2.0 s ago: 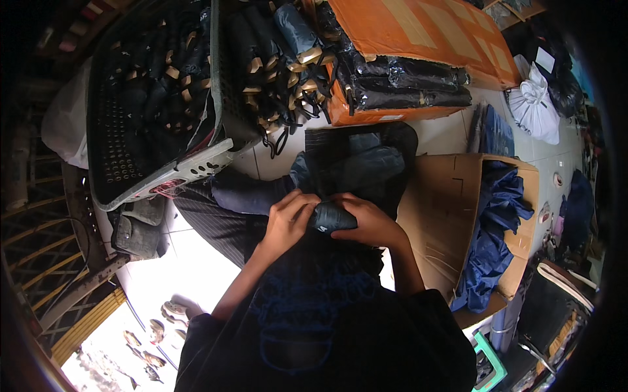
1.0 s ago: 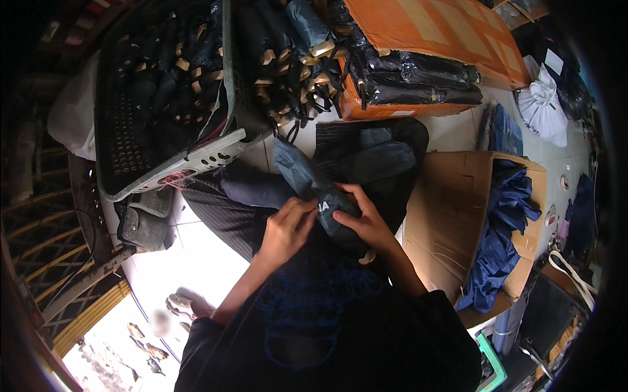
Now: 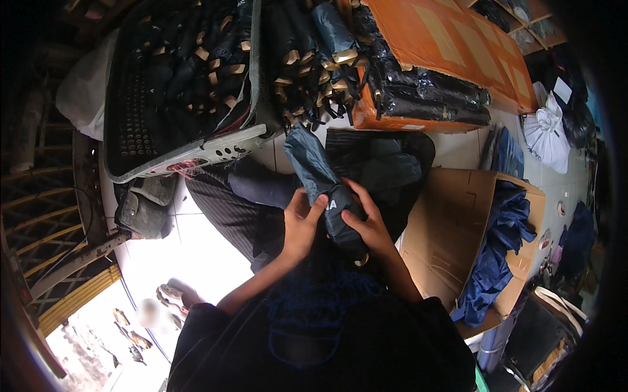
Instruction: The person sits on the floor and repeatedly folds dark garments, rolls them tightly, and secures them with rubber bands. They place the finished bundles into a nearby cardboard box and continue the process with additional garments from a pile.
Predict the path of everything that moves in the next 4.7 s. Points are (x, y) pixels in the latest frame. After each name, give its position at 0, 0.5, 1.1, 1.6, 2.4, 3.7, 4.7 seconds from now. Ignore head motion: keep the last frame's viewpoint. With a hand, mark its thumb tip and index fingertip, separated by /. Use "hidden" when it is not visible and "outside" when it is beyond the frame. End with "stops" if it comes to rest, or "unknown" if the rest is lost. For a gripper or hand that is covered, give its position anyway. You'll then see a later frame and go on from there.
dark folded umbrella with wooden handle: (343, 221) (345, 225) (341, 219) (331, 218) (329, 216) (323, 196) (321, 172)
blue-grey umbrella sleeve: (314, 169) (314, 171) (318, 175) (303, 175) (303, 169) (300, 152) (307, 142)
left hand: (324, 196)/(322, 194) (317, 203)/(314, 198) (297, 186)/(312, 189) (324, 199)/(326, 195) (320, 189)/(317, 181) (306, 151)/(318, 145) (337, 163)/(342, 157)
right hand: (341, 215)/(343, 184) (354, 200)/(345, 183) (341, 211)/(345, 186) (328, 216)/(339, 182) (323, 214)/(337, 185) (356, 220)/(346, 188) (328, 204)/(326, 202)

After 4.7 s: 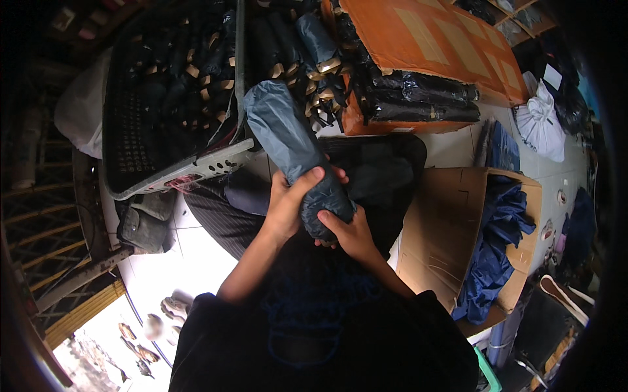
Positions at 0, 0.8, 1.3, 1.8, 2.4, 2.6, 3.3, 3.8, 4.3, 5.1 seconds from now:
dark folded umbrella with wooden handle: (310, 180) (301, 173) (297, 168) (318, 149) (320, 148) (319, 146) (298, 138) (316, 134) (328, 134) (332, 127)
blue-grey umbrella sleeve: (294, 152) (286, 147) (287, 156) (312, 134) (317, 134) (315, 134) (294, 128) (315, 124) (328, 124) (334, 118)
left hand: (323, 171)/(329, 165) (314, 188)/(322, 168) (329, 199)/(330, 179) (317, 189)/(291, 158) (314, 190)/(311, 184) (307, 191)/(304, 183) (317, 165)/(318, 147) (314, 194)/(315, 181) (318, 187)/(319, 178) (320, 174)/(322, 167)
right hand: (319, 211)/(318, 209) (312, 212)/(313, 180) (312, 215)/(323, 186) (325, 194)/(321, 174) (327, 190)/(324, 177) (324, 191)/(330, 175) (310, 194)/(331, 157) (328, 181)/(330, 158) (329, 178)/(343, 157) (337, 174)/(351, 159)

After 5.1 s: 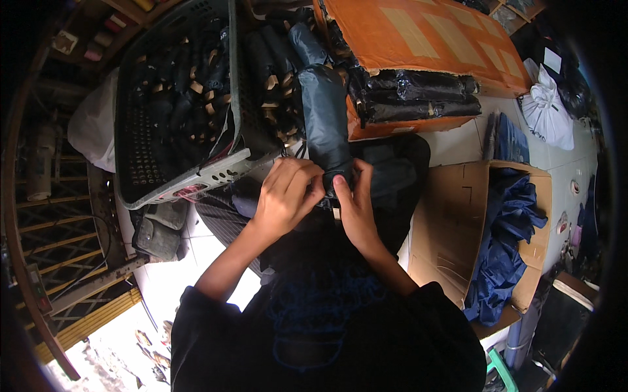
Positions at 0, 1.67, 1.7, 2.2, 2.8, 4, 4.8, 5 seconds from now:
dark folded umbrella with wooden handle: (327, 132) (298, 139) (298, 139) (315, 124) (317, 127) (328, 132) (283, 147) (267, 148)
blue-grey umbrella sleeve: (326, 123) (296, 132) (296, 132) (312, 118) (314, 121) (327, 126) (280, 141) (262, 143)
left hand: (315, 179)/(315, 172) (327, 180)/(323, 160) (328, 180)/(323, 161) (321, 177)/(318, 167) (319, 169)/(316, 152) (330, 195)/(336, 181) (321, 187)/(310, 168) (294, 181)/(302, 157)
right hand: (333, 178)/(348, 163) (321, 194)/(318, 188) (321, 194)/(318, 188) (327, 180)/(326, 175) (332, 176)/(335, 174) (338, 178)/(340, 169) (310, 202)/(310, 204) (299, 202)/(311, 188)

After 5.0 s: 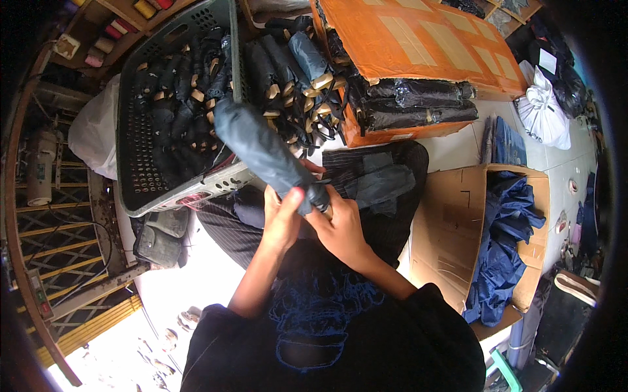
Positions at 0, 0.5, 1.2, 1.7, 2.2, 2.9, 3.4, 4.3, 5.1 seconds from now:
dark folded umbrella with wooden handle: (270, 157) (271, 156) (281, 160) (292, 143) (274, 151) (296, 164) (300, 64) (294, 58) (294, 58)
blue-grey umbrella sleeve: (265, 152) (269, 150) (278, 156) (290, 138) (272, 147) (294, 161) (298, 63) (293, 56) (293, 56)
blue-grey umbrella sleeve: (383, 184) (383, 184) (383, 184) (383, 184) (383, 184) (383, 184) (383, 184) (367, 174) (322, 189)
left hand: (298, 189)/(305, 165) (307, 198)/(288, 154) (292, 173)/(306, 151) (327, 191)/(332, 178) (322, 199)/(317, 168) (338, 207)/(331, 187) (298, 126)/(303, 117) (354, 185)/(347, 186) (315, 184)/(318, 177)
right hand: (302, 209)/(313, 196) (308, 197)/(306, 185) (315, 210)/(321, 194) (312, 215)/(312, 205) (304, 225)/(307, 181) (311, 222)/(315, 178) (310, 83)/(309, 92) (360, 201)/(372, 191) (342, 196)/(350, 189)

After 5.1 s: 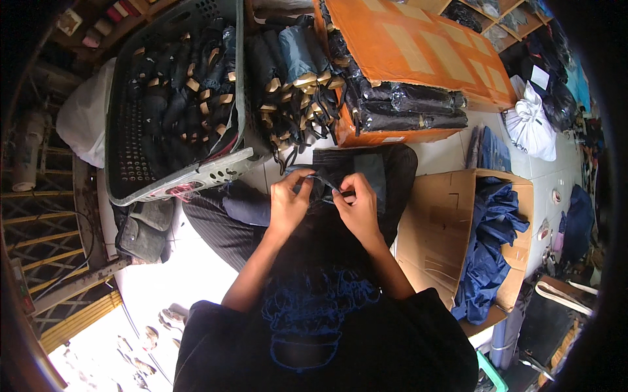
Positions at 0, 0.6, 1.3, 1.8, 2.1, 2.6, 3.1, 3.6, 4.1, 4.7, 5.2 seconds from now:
blue-grey umbrella sleeve: (322, 183) (326, 188) (344, 210) (365, 216) (373, 201) (304, 179) (290, 173) (307, 179) (301, 165) (304, 206) (296, 198)
dark folded umbrella with wooden handle: (227, 46) (227, 46) (227, 46) (227, 46) (227, 46) (227, 46) (231, 50) (226, 57) (216, 117) (330, 222) (336, 229)
left hand: (309, 180)/(311, 174) (330, 202)/(323, 171) (288, 184)/(295, 180) (313, 185)/(314, 182) (317, 196)/(321, 196) (253, 205)/(245, 191) (250, 73)/(235, 84) (230, 61)/(215, 66) (233, 174)/(212, 173) (311, 217)/(308, 193) (303, 205)/(301, 197)
right hand: (335, 193)/(342, 187) (333, 192)/(345, 185) (335, 211)/(347, 188) (511, 269)/(511, 269) (358, 237)/(366, 220) (341, 186)/(347, 192) (332, 183)/(337, 192) (339, 184)/(346, 197) (330, 169)/(320, 173) (330, 198)/(317, 200) (339, 222)/(336, 215)

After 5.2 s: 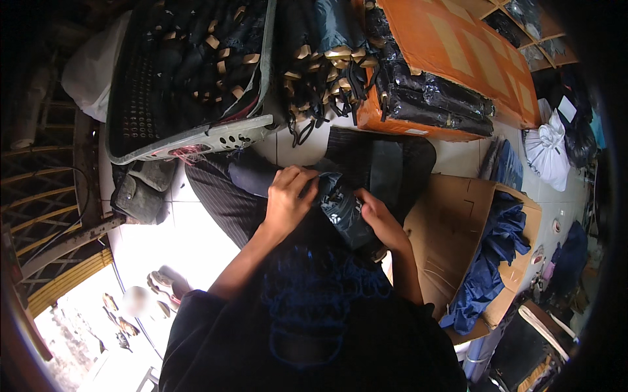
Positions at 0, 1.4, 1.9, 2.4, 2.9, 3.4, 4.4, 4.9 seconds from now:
blue-grey umbrella sleeve: (319, 180) (317, 145) (313, 161) (306, 165) (310, 151) (303, 148) (312, 147) (306, 134)
dark folded umbrella with wooden handle: (347, 216) (349, 206) (334, 210) (331, 208) (334, 188) (330, 184) (334, 169) (326, 153)
left hand: (315, 184)/(315, 174) (330, 184)/(323, 165) (324, 203)/(326, 189) (331, 203)/(331, 197) (340, 187)/(336, 183) (338, 194)/(337, 183) (353, 199)/(354, 186) (337, 179)/(341, 174)
right hand: (351, 208)/(348, 199) (338, 201)/(359, 177) (329, 219)/(339, 202) (326, 222)/(334, 204) (325, 213)/(342, 191) (334, 214)/(331, 201) (330, 212)/(324, 214) (321, 211)/(317, 211)

